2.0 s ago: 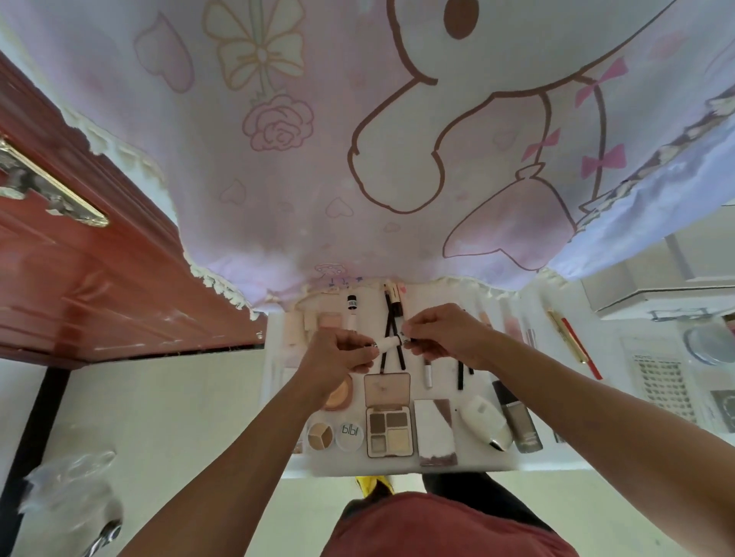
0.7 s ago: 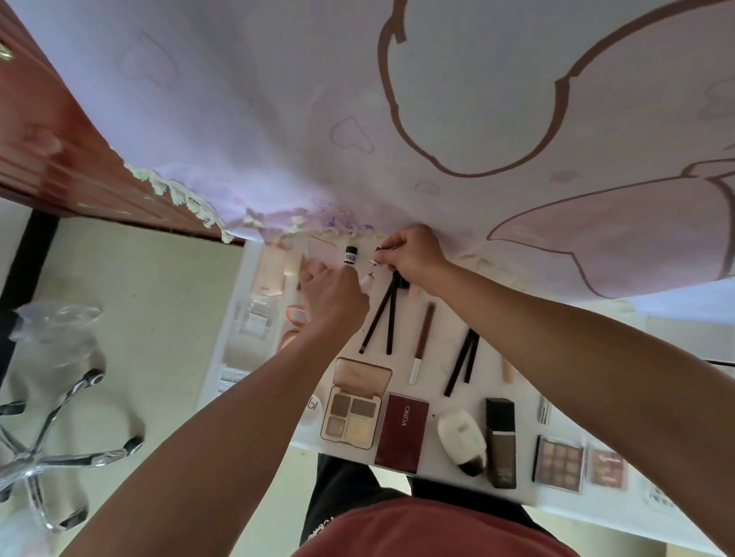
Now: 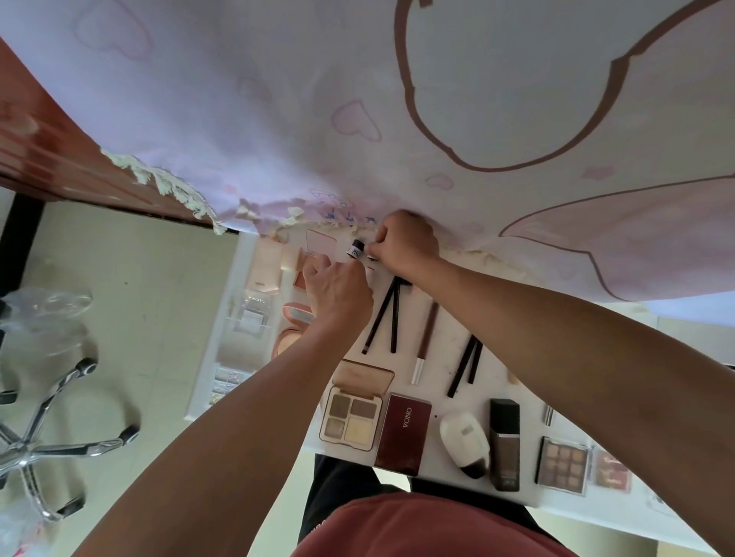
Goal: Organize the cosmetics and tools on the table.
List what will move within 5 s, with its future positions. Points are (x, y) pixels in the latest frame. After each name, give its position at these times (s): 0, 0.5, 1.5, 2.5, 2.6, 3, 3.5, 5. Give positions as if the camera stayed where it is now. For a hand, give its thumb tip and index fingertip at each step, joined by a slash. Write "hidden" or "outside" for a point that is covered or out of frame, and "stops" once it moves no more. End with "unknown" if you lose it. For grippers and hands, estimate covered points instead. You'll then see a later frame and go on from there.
small white tube with black label: (369, 276) (366, 278) (360, 291) stops
long black makeup pencil: (395, 314) (395, 314) (397, 305) (388, 341) (388, 342) (394, 332) (417, 323) (384, 304)
left hand: (363, 282)/(354, 280) (357, 280)/(350, 270) (308, 345)/(319, 339) (331, 296)/(338, 303) (326, 294)/(336, 304) (322, 280)/(327, 293) (311, 261)/(314, 270) (310, 316)/(310, 325)
right hand: (364, 248)/(378, 248) (382, 244)/(388, 248) (394, 317)/(407, 317) (413, 365)/(409, 360) (411, 354)/(400, 364) (409, 344)/(404, 344) (432, 342)/(431, 340) (379, 304)/(392, 301)

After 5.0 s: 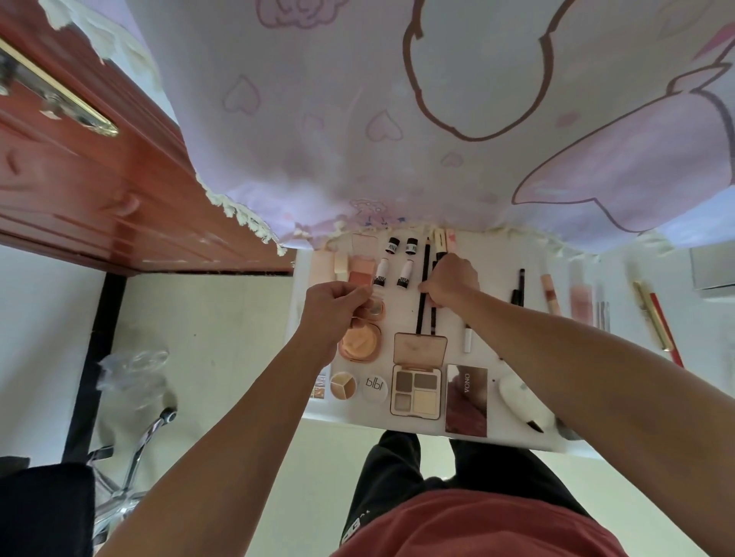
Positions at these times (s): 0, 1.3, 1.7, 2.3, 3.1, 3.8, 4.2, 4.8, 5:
slim black eyeliner pen: (434, 299) (472, 299) (478, 297) (470, 249) (453, 249) (444, 255) (439, 268) (428, 272) (426, 270)
left hand: (368, 291)/(370, 298) (416, 283)/(413, 285) (420, 285)/(420, 283) (416, 271)/(421, 269) (403, 258)/(406, 261) (398, 247)/(398, 266) (414, 258)/(416, 269) (408, 264)/(411, 279) (406, 264)/(410, 279)
right hand: (422, 288)/(433, 282) (470, 298)/(478, 306) (478, 294)/(486, 304) (471, 245)/(464, 248) (478, 241)/(467, 245) (473, 255)/(465, 254) (460, 268)/(452, 284) (447, 267)/(443, 288) (443, 270)/(443, 283)

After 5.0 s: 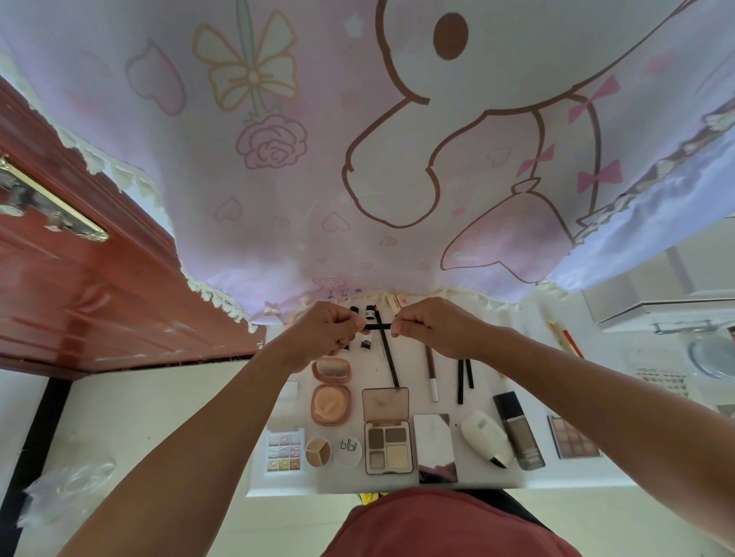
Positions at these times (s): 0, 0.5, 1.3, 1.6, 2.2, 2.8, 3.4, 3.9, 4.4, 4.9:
left hand: (362, 323)/(367, 335) (361, 322)/(364, 335) (356, 320)/(360, 334) (351, 319)/(353, 332) (351, 317)/(351, 330) (351, 325)/(355, 339) (365, 331)/(363, 341) (359, 327)/(357, 342) (371, 326)/(370, 350) (361, 318)/(363, 339)

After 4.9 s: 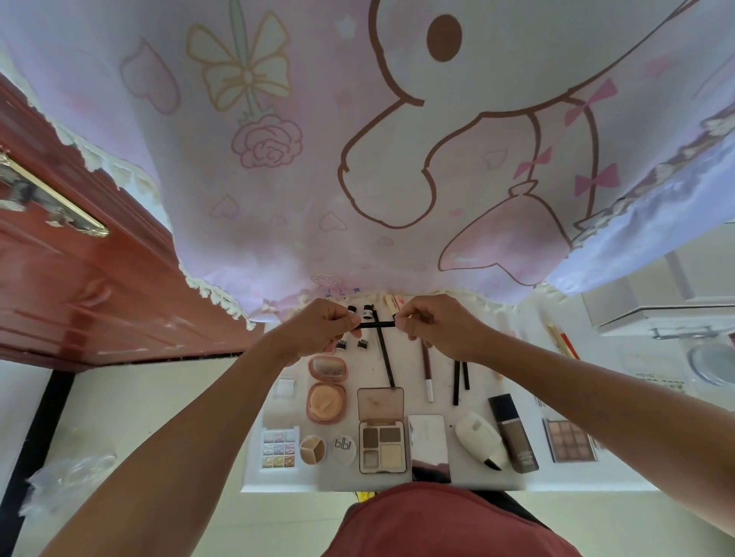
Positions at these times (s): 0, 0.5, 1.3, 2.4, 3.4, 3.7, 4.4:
slim black eyeliner pen: (377, 325) (373, 324) (374, 320) (384, 327) (399, 361) (396, 358) (387, 359)
slim black eyeliner cap: hidden hidden hidden (426, 309) hidden hidden (411, 362)
left hand: (356, 318)/(357, 339) (364, 317)/(366, 337) (353, 312)/(346, 337) (363, 333)/(370, 350) (392, 375)/(374, 371) (380, 376)/(367, 371) (379, 377)/(369, 373)
right hand: (398, 320)/(400, 329) (384, 322)/(388, 337) (392, 322)/(401, 328) (397, 314)/(401, 321) (384, 339)/(403, 331) (382, 341)/(403, 335) (399, 363)/(413, 358)

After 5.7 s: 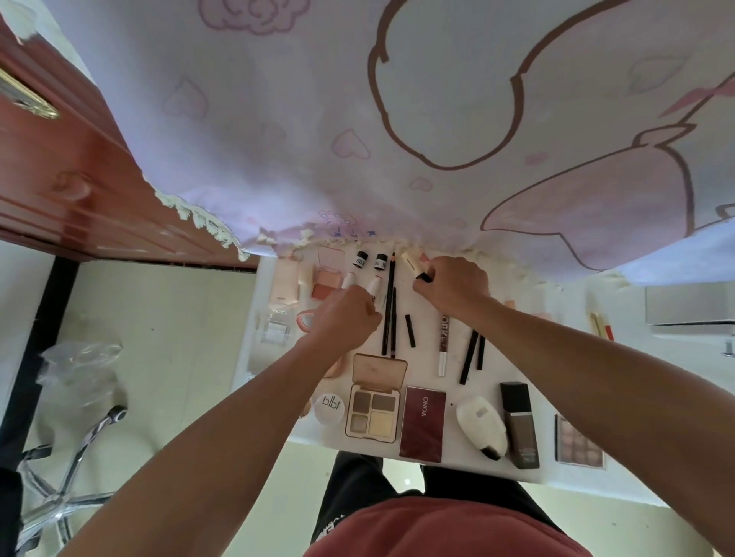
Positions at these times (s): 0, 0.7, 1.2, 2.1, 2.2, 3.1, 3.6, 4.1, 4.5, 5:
beige concealer tube: (411, 264) (405, 282) (403, 287) (396, 293) (398, 293) (397, 300) (402, 303) (406, 322) (434, 298) (416, 282)
black concealer cap with wand: (424, 277) (431, 287) (430, 294) (430, 300) (429, 302) (432, 306) (436, 310) (469, 300) (453, 266) (418, 255)
left hand: (377, 310)/(372, 313) (397, 273)/(397, 280) (393, 267)/(394, 283) (385, 274)/(390, 283) (386, 274)/(390, 284) (386, 280)/(392, 290) (392, 281)/(395, 291) (413, 316)/(411, 308) (432, 313)/(419, 311) (414, 299)/(400, 300)
right hand: (419, 280)/(427, 274) (437, 280)/(429, 286) (437, 288)/(430, 291) (419, 306)/(426, 286) (426, 290)/(426, 289) (428, 313)/(432, 290) (440, 297)/(434, 303) (473, 300)/(468, 291) (454, 264)/(453, 261) (411, 255)/(418, 253)

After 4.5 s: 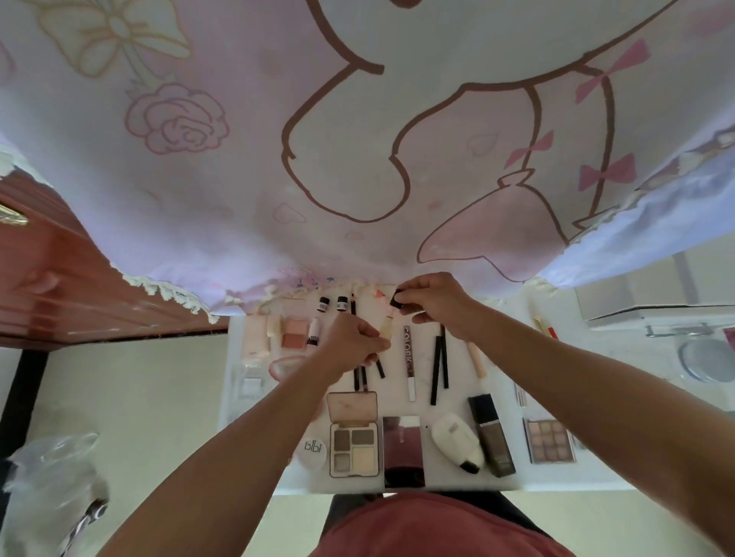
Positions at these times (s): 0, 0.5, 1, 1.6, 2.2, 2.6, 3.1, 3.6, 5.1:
beige concealer tube: (386, 331) (372, 319) (375, 321) (376, 324) (376, 324) (376, 324) (376, 324) hidden hidden
black concealer cap with wand: (397, 300) (371, 295) (373, 300) stops
pink lip gloss tube: (381, 295) hidden hidden (399, 292) (408, 316) (389, 354) (361, 360) stops
left hand: (388, 345)/(378, 345) (375, 335)/(362, 338) (376, 335)/(365, 335) (381, 334)/(365, 337) (367, 309)/(365, 316) (361, 359)/(363, 357) (338, 358)/(342, 358) (340, 352)/(347, 347) (345, 355)/(348, 353)
right hand: (398, 298)/(398, 296) (366, 296)/(371, 293) (375, 291)/(377, 288) (405, 289)/(407, 290) (402, 322)/(401, 317) (380, 366)/(384, 353) (371, 357)/(369, 354) (372, 354)/(369, 353) (371, 371)/(381, 358)

